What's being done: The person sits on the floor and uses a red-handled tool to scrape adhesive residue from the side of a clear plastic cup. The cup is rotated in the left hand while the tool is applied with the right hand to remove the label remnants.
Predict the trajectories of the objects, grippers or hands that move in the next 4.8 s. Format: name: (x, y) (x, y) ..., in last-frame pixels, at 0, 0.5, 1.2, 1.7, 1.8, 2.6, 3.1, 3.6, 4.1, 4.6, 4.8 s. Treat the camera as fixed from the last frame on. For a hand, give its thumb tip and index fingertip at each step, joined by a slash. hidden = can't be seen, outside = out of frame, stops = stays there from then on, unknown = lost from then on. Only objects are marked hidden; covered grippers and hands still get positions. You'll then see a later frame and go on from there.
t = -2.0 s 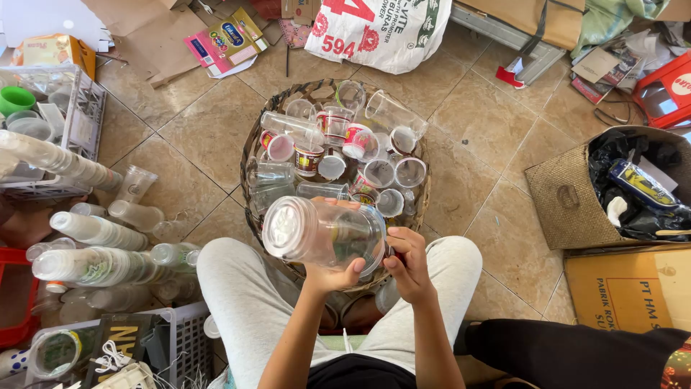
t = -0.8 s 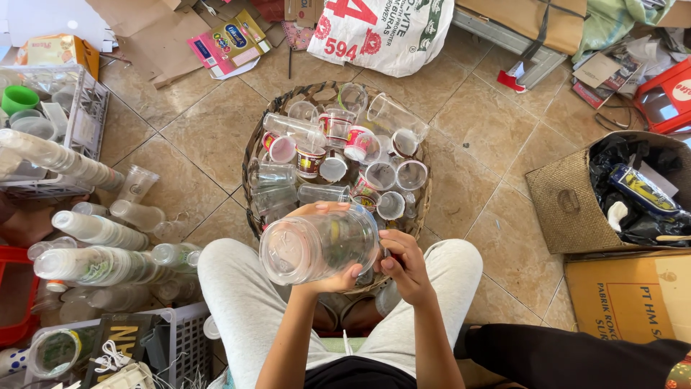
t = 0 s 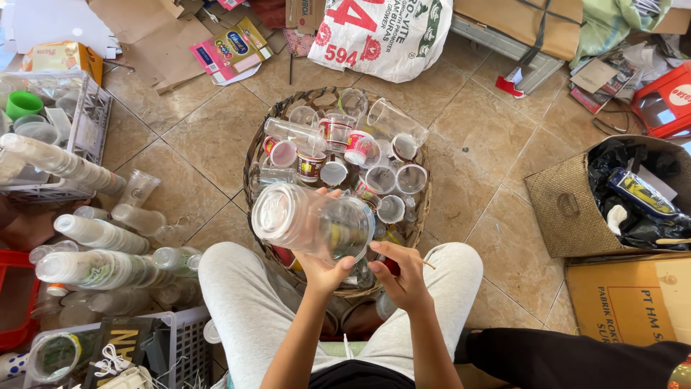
large clear plastic cup: (313, 223) (312, 232) (315, 238) (312, 237) (308, 239) (314, 246) (313, 242) (312, 249) (313, 245) (325, 240) (324, 237)
left hand: (360, 258)/(309, 196) (376, 237)/(313, 205) (370, 245)/(316, 209) (366, 238)/(313, 208) (366, 238)/(310, 209) (369, 246)/(317, 214) (365, 244)/(327, 211) (358, 243)/(306, 212) (368, 245)/(308, 217) (381, 251)/(348, 217) (376, 251)/(327, 213)
right hand: (372, 264)/(370, 244) (374, 257)/(366, 242) (381, 262)/(387, 244) (374, 256)/(379, 236) (370, 257)/(376, 237) (379, 262)/(366, 250) (370, 256)/(369, 249) (370, 263)/(364, 251) (378, 257)/(367, 247) (389, 255)/(378, 242) (388, 264)/(378, 254)

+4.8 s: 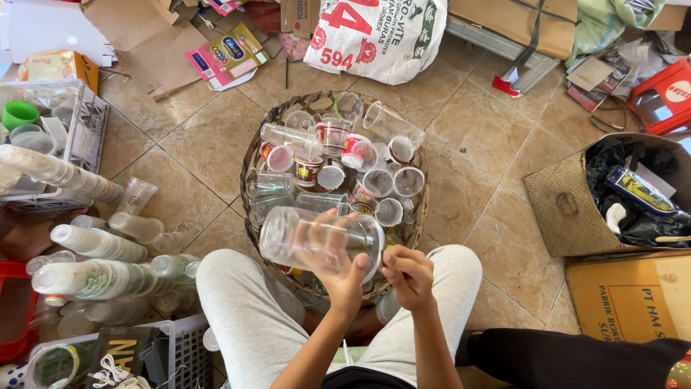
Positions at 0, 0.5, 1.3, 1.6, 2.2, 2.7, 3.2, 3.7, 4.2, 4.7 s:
large clear plastic cup: (322, 243) (324, 231) (314, 256) (310, 258) (328, 282) (320, 275) (313, 262) (314, 257) (325, 264) (320, 256)
left hand: (374, 257)/(324, 219) (360, 248)/(317, 218) (370, 245)/(311, 223) (369, 241)/(306, 227) (369, 260)/(295, 270) (356, 259)/(306, 231) (358, 254)/(304, 224) (366, 255)/(323, 230) (375, 263)/(335, 228) (369, 268)/(315, 225)
right hand: (386, 269)/(376, 259) (372, 272)/(366, 266) (376, 268)/(365, 258) (376, 266)/(365, 256) (373, 270)/(369, 258) (373, 271)/(370, 259) (370, 269)/(367, 257) (379, 266)/(374, 256) (386, 264)/(376, 255) (388, 266)/(379, 258)

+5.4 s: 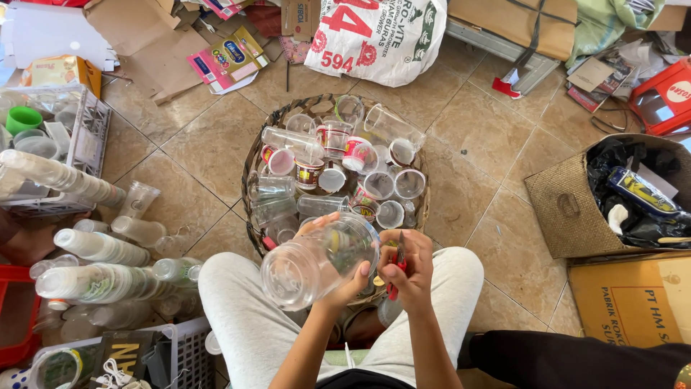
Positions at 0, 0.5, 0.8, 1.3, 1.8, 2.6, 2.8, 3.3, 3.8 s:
large clear plastic cup: (321, 260) (329, 264) (329, 248) (342, 220) (318, 233) (324, 240) (328, 222) (293, 214) (301, 236)
red-handled utility knife: (396, 270) (409, 273) (407, 277) (408, 270) (405, 270) (404, 268) (405, 262) (366, 259) (372, 249)
left hand: (378, 263)/(322, 220) (385, 267)/(331, 221) (380, 261)/(340, 221) (355, 244)/(342, 211) (363, 241)/(310, 208) (375, 248)/(311, 218) (355, 236)/(317, 209) (330, 225)/(278, 203) (362, 256)/(309, 204)
right hand: (388, 266)/(404, 230) (386, 260)/(416, 215) (392, 260)/(424, 215) (385, 258)/(426, 221) (379, 251)/(420, 207) (385, 251)/(419, 211) (387, 246)/(423, 210) (353, 274)/(354, 243) (355, 246)/(360, 230)

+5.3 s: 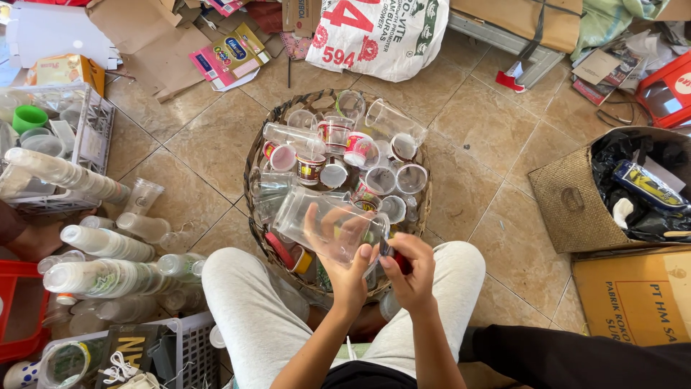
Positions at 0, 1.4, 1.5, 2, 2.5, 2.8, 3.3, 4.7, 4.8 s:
large clear plastic cup: (331, 227) (325, 244) (319, 241) (301, 248) (283, 260) (289, 245) (287, 245) (319, 251) (320, 251)
red-handled utility knife: (395, 257) (395, 262) (391, 261) (376, 263) (368, 270) (363, 267) (368, 268) (394, 275) (394, 274)
left hand: (372, 243)/(312, 204) (386, 263)/(338, 214) (383, 260)/(334, 210) (349, 268)/(280, 224) (338, 284)/(311, 227) (335, 267)/(269, 214) (343, 273)/(265, 209) (373, 282)/(342, 230) (369, 284)/(344, 236)
right hand: (380, 260)/(387, 240) (401, 259)/(401, 231) (396, 256)/(395, 230) (380, 264)/(371, 248) (372, 272)/(369, 248) (367, 269)/(363, 250) (365, 267)/(355, 253) (400, 266)/(385, 255) (400, 268)/(385, 257)

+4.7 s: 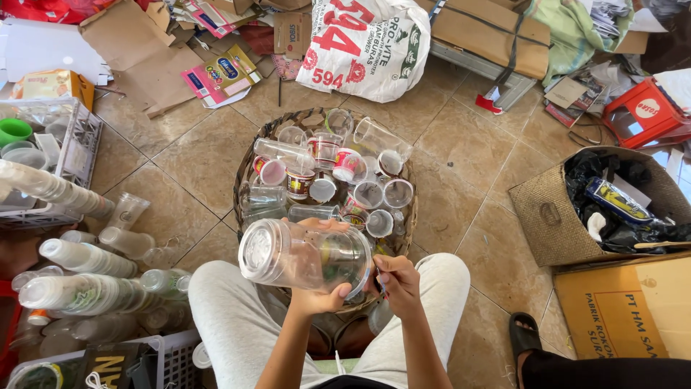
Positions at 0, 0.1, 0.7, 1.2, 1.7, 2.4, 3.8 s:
large clear plastic cup: (307, 257) (307, 257) (306, 230) (298, 239) (304, 248) (310, 251) (311, 252)
left hand: (360, 288)/(329, 236) (356, 290)/(331, 242) (323, 265)/(298, 215) (343, 260)/(301, 217) (350, 266)/(321, 222) (352, 277)/(326, 223) (351, 285)/(310, 230)
right hand: (386, 272)/(372, 262) (385, 274)/(371, 263) (363, 276)/(373, 247) (360, 277)/(365, 257) (366, 275)/(373, 253) (375, 274)/(379, 253) (381, 271)/(375, 254)

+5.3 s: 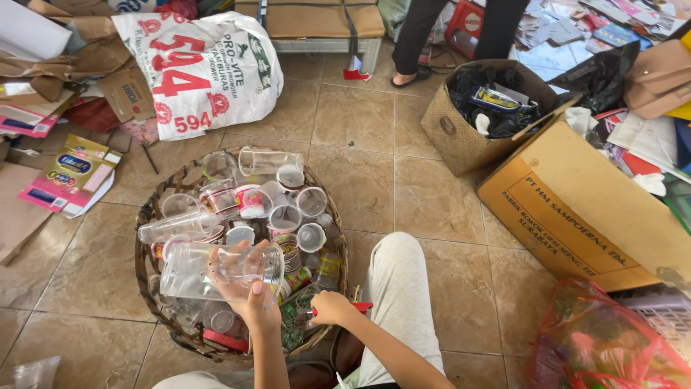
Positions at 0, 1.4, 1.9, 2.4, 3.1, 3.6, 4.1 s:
large clear plastic cup: (222, 272) (241, 304) (242, 321) (230, 334) (240, 352) (241, 346) (235, 363)
red-handled utility knife: (340, 309) (334, 293) (345, 301) (342, 312) (332, 311) (339, 300) (328, 305)
left hand: (260, 282)/(216, 249) (237, 348)/(245, 268) (257, 372)/(224, 271) (284, 327)/(221, 302) (287, 321)/(208, 325) (288, 321)/(208, 322) (278, 328)/(199, 343)
right hand: (314, 322)/(321, 311) (315, 302)/(322, 270) (321, 302)/(334, 287) (325, 326)/(320, 314) (310, 323)/(307, 312) (319, 315)/(315, 278) (310, 319)/(305, 288)

